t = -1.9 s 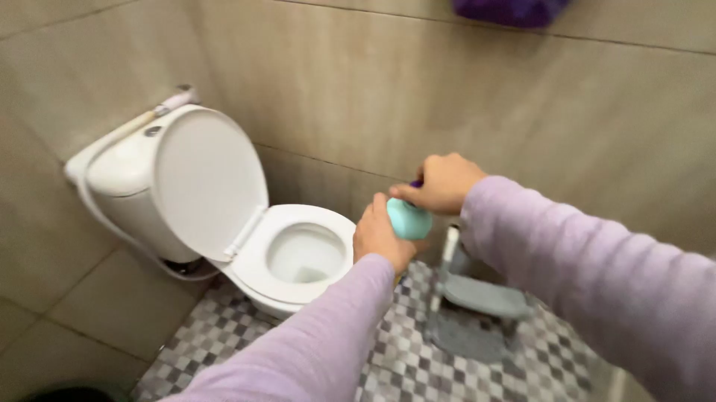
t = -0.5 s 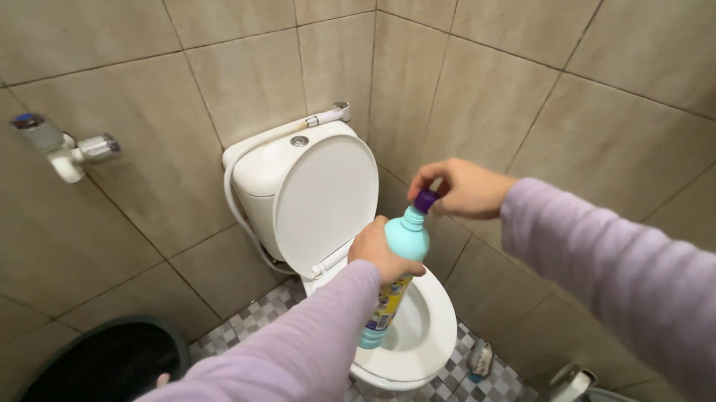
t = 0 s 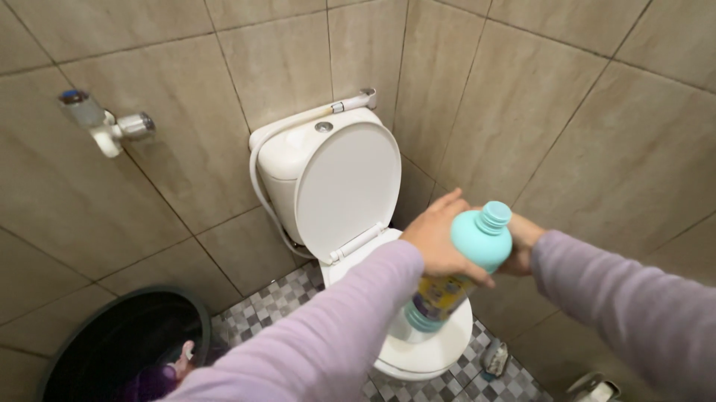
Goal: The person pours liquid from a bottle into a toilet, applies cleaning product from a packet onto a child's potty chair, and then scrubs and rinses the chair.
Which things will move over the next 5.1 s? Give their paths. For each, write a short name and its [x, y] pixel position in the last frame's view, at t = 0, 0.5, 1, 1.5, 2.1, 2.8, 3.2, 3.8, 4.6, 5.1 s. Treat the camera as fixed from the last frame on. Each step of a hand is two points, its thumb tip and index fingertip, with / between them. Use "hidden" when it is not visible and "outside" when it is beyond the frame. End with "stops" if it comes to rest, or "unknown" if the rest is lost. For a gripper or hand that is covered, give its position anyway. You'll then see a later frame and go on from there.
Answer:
turquoise cleaner bottle with yellow label: [450, 279] [457, 279] [441, 269] [413, 265] [422, 272] [476, 296] [496, 306] [558, 391] outside outside
purple bottle cap: hidden hidden hidden [324, 262] [327, 261] [357, 270] [358, 272] [384, 305] [368, 378] [345, 389]
left hand: [487, 286]/[474, 211] [478, 231]/[434, 219] [359, 251]/[346, 243] [337, 266]/[310, 259] [340, 267]/[312, 258] [371, 279]/[343, 265] [373, 282]/[351, 271] [396, 320]/[378, 303] [384, 392]/[361, 373] outside/[339, 387]
right hand: [470, 209]/[453, 219] [470, 290]/[461, 264] [420, 281]/[442, 248] [389, 273]/[412, 248] [405, 286]/[423, 262] [454, 301]/[478, 284] [472, 307]/[499, 290] [527, 389]/[560, 379] outside outside

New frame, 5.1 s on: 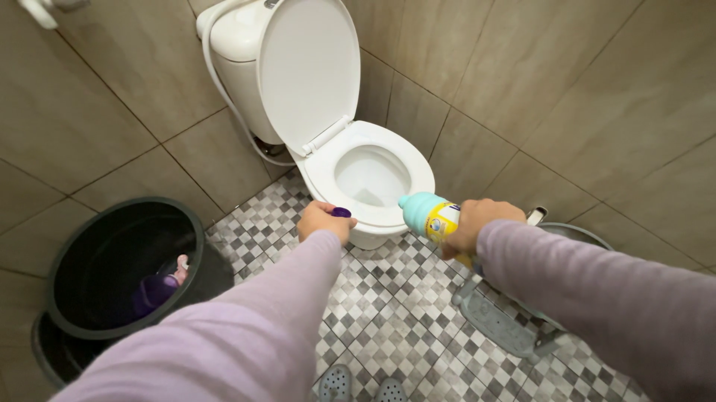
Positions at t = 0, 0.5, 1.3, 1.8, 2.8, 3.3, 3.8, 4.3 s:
turquoise cleaner bottle with yellow label: [462, 234] [470, 231] [433, 157] [442, 154] [454, 139] [449, 162] [462, 180] [437, 192]
purple bottle cap: [340, 212] [333, 204] [325, 151] [327, 149] [331, 150] [336, 156] [356, 195] [376, 224]
left hand: [355, 222]/[334, 213] [349, 213]/[329, 206] [336, 158]/[319, 153] [338, 156]/[321, 152] [342, 156]/[324, 151] [347, 164]/[331, 159] [368, 197]/[355, 198] [381, 218]/[374, 223]
right hand: [445, 260]/[463, 235] [450, 249]/[468, 226] [418, 169]/[438, 153] [426, 172]/[442, 152] [433, 161]/[459, 140] [423, 159]/[467, 149] [440, 185]/[474, 172] [420, 201]/[444, 186]

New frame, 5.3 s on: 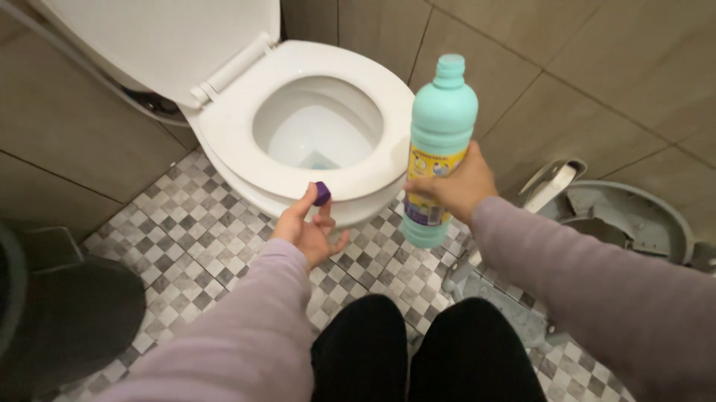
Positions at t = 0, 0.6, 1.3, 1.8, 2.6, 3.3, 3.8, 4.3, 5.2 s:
turquoise cleaner bottle with yellow label: [436, 162] [405, 85] outside outside outside outside outside outside outside
purple bottle cap: [320, 193] [223, 76] outside [129, 11] [137, 97] [78, 68] [103, 44] outside outside
white toilet seat ring: [313, 123] [291, 11] outside outside outside stops
left hand: [315, 183]/[319, 187] [205, 47]/[223, 77] outside/[132, 2] outside/[94, 9] [133, 71]/[81, 98] [61, 34]/[15, 84] [89, 3]/[47, 61] outside/[109, 9] outside
right hand: [409, 186]/[447, 149] [361, 110]/[423, 67] outside outside outside outside outside outside outside

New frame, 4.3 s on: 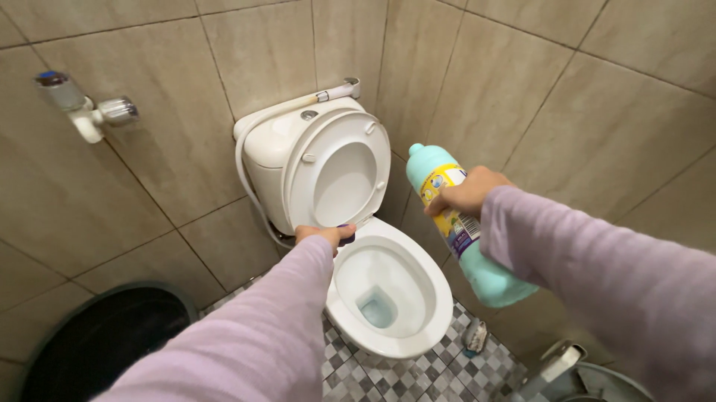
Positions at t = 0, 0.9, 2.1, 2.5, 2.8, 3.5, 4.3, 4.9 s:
turquoise cleaner bottle with yellow label: [458, 218] [471, 195] [475, 189] [475, 177] [470, 174] [473, 168] [483, 233] [459, 285]
purple bottle cap: [347, 236] [360, 217] [365, 195] [362, 196] [358, 198] [354, 204] [356, 221] [336, 276]
left hand: [354, 227]/[320, 233] [368, 210]/[334, 216] [375, 186]/[343, 194] [371, 188]/[339, 195] [366, 191]/[335, 201] [363, 195]/[330, 205] [364, 215]/[330, 220] [346, 276]/[307, 277]
right hand: [431, 212]/[458, 203] [443, 192]/[465, 186] [450, 185]/[470, 175] [447, 172]/[470, 165] [443, 175]/[464, 169] [447, 165]/[467, 159] [459, 234]/[475, 224] [438, 293]/[451, 271]

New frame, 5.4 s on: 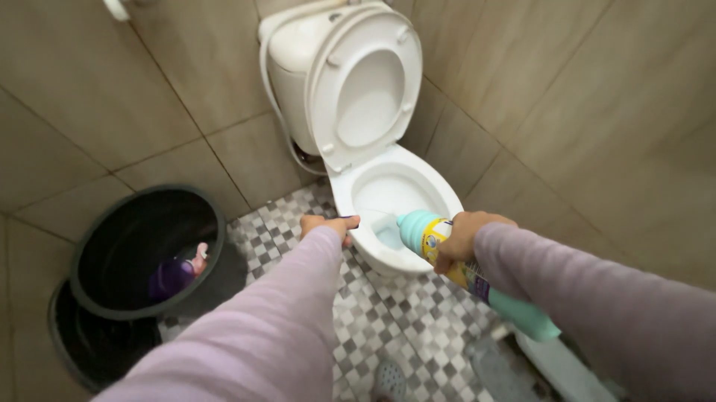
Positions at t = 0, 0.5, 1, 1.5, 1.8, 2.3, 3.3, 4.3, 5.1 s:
turquoise cleaner bottle with yellow label: [461, 265] [513, 356] [585, 358] [599, 301] [541, 258] [423, 151] [422, 41] [479, 198] [454, 206]
purple bottle cap: [350, 222] [384, 257] [420, 260] [419, 251] [400, 236] [298, 157] [350, 39] [433, 206] [410, 189]
white toilet seat ring: [367, 92] [367, 92] [367, 92] [367, 92] [367, 92] [367, 92] [380, 115] hidden hidden
white oval toilet lid: [364, 87] [364, 87] [364, 87] [364, 87] [364, 87] [364, 87] [373, 94] [409, 187] [403, 199]
left hand: [357, 221]/[323, 221] [394, 261]/[370, 254] [428, 261]/[389, 250] [429, 252]/[386, 242] [407, 238]/[370, 230] [311, 154]/[300, 166] [354, 33]/[343, 42] [436, 203]/[425, 203] [413, 189]/[404, 188]
right hand: [441, 273]/[458, 248] [485, 357]/[508, 333] [554, 357]/[579, 330] [562, 297]/[600, 276] [505, 248]/[554, 224] [387, 142]/[438, 126] [395, 28]/[437, 28] [456, 194]/[495, 189] [434, 202]/[467, 196]

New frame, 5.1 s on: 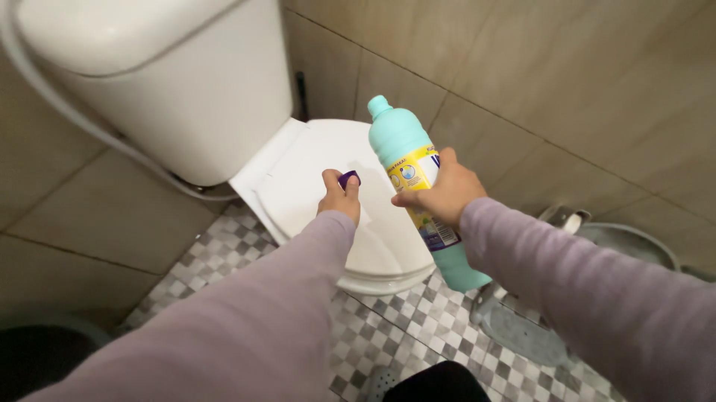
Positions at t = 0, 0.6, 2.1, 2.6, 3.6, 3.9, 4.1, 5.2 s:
turquoise cleaner bottle with yellow label: [425, 195] [310, 206] [127, 44] [48, 16] outside outside outside outside
purple bottle cap: [348, 180] [150, 175] outside outside outside outside outside [711, 108]
left hand: [352, 179]/[339, 180] [159, 170]/[140, 178] outside outside outside outside outside outside
right hand: [396, 204]/[437, 171] [260, 209]/[310, 184] [37, 45]/[140, 17] outside outside outside outside outside

